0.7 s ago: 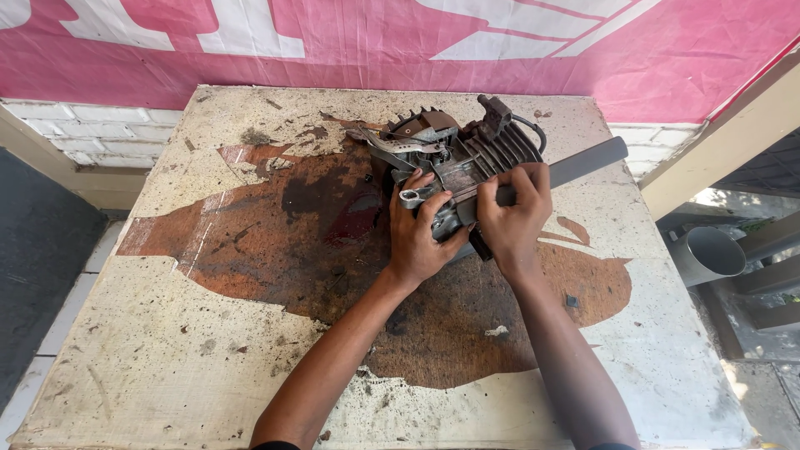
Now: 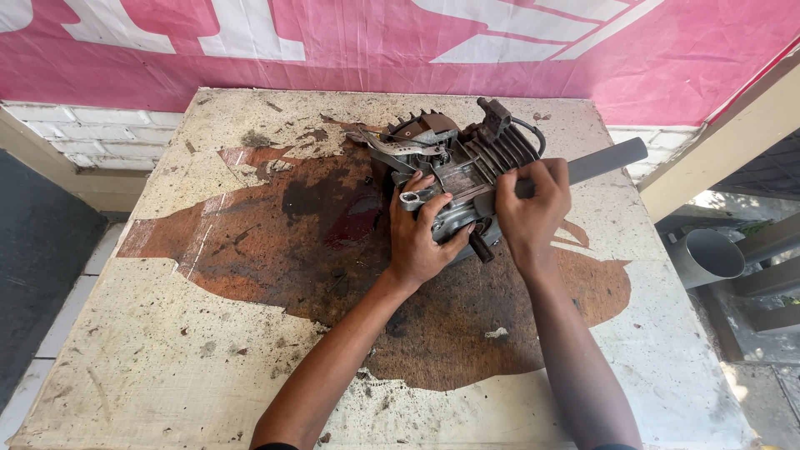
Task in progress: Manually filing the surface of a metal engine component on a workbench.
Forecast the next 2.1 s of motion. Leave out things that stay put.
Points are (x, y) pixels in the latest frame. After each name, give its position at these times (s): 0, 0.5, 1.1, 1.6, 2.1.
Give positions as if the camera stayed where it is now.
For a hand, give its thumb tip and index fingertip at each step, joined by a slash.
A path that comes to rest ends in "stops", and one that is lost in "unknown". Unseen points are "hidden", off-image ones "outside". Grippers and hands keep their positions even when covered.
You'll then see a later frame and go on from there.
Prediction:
long flat gray metal file: (572, 169) (564, 172) (550, 175) stops
right hand: (515, 175)/(512, 186) (511, 175)/(506, 188) (494, 179)/(490, 193) stops

